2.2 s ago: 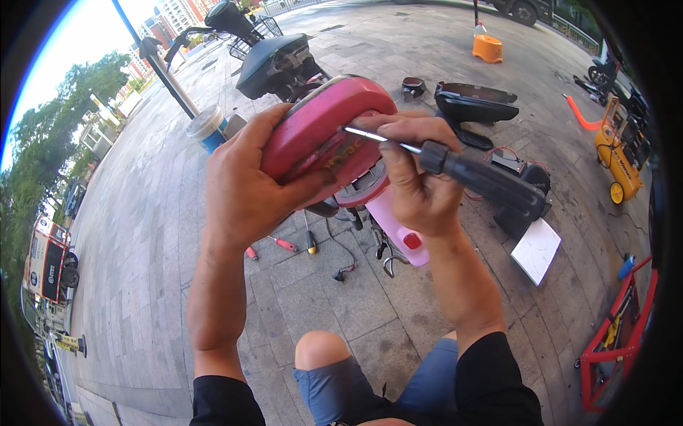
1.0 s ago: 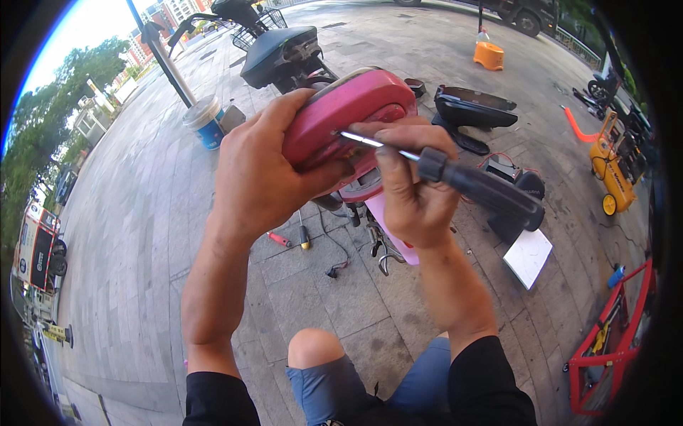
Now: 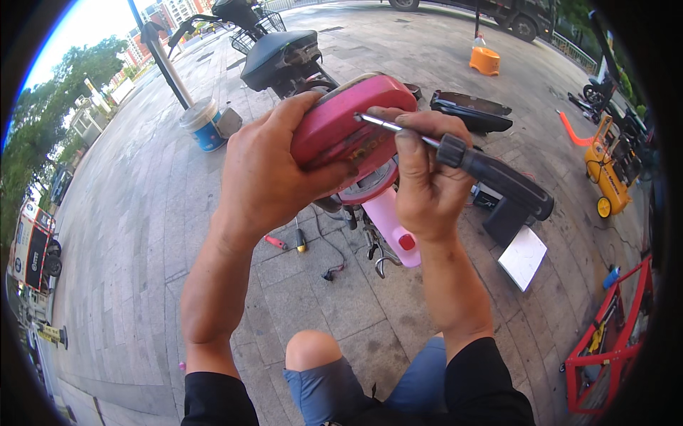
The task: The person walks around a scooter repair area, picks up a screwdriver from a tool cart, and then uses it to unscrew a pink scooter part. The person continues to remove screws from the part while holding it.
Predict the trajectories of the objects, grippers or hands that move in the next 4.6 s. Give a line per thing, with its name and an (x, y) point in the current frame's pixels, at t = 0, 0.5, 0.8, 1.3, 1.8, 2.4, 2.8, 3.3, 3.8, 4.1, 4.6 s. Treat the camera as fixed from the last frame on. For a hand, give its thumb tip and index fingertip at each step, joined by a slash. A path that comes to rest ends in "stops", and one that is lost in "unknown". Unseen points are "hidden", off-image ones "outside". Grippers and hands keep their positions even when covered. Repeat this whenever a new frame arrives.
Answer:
black-handled screwdriver: (459, 154) (444, 161) (443, 160) (460, 150) (432, 165) (461, 149) (433, 169) (431, 190) (450, 161) (444, 151) (402, 177)
left hand: (347, 169)/(315, 97) (346, 168)/(314, 100) (346, 168)/(315, 100) (348, 169)/(315, 101) (343, 166)/(317, 99) (348, 168)/(316, 97) (339, 176)/(339, 143) (319, 207)/(313, 192) (311, 236)/(308, 230) (317, 177)/(286, 115) (279, 135)/(292, 123)
right hand: (377, 145)/(386, 132) (384, 136)/(388, 122) (379, 138)/(384, 122) (383, 134)/(391, 119) (355, 152)/(356, 140) (372, 141)/(375, 128) (367, 170)/(365, 156) (379, 192)/(378, 176) (392, 140)/(392, 129) (372, 147)/(371, 137) (349, 160)/(350, 149)

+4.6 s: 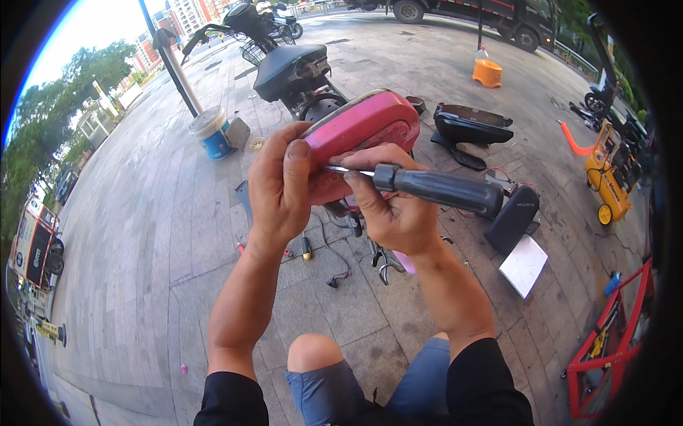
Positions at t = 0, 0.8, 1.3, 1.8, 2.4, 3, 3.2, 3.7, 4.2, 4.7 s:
black-handled screwdriver: (406, 181) (438, 155) (427, 159) (446, 153) (436, 151) (441, 160) (428, 160) (433, 160) (424, 169) (451, 153)
right hand: (359, 165)/(360, 155) (368, 156)/(368, 144) (373, 149)/(371, 135) (383, 146)/(383, 132) (373, 146)/(373, 133) (384, 147)/(386, 133) (377, 150)/(378, 136) (367, 155)/(364, 141) (366, 159)/(365, 144) (396, 142)/(392, 132)

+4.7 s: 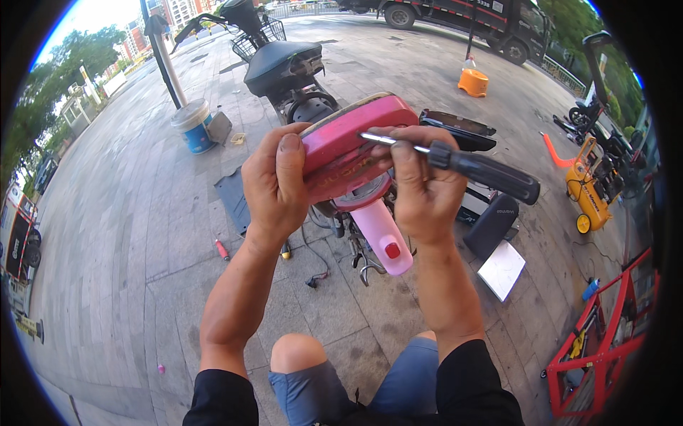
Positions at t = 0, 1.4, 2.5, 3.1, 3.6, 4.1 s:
black-handled screwdriver: (450, 159) (430, 179) (424, 186) (429, 183) (412, 192) (433, 180)
right hand: (398, 144)/(394, 134) (381, 160)/(387, 149) (370, 172)/(374, 158) (370, 175)/(374, 162) (365, 172)/(369, 159) (376, 168)/(381, 155)

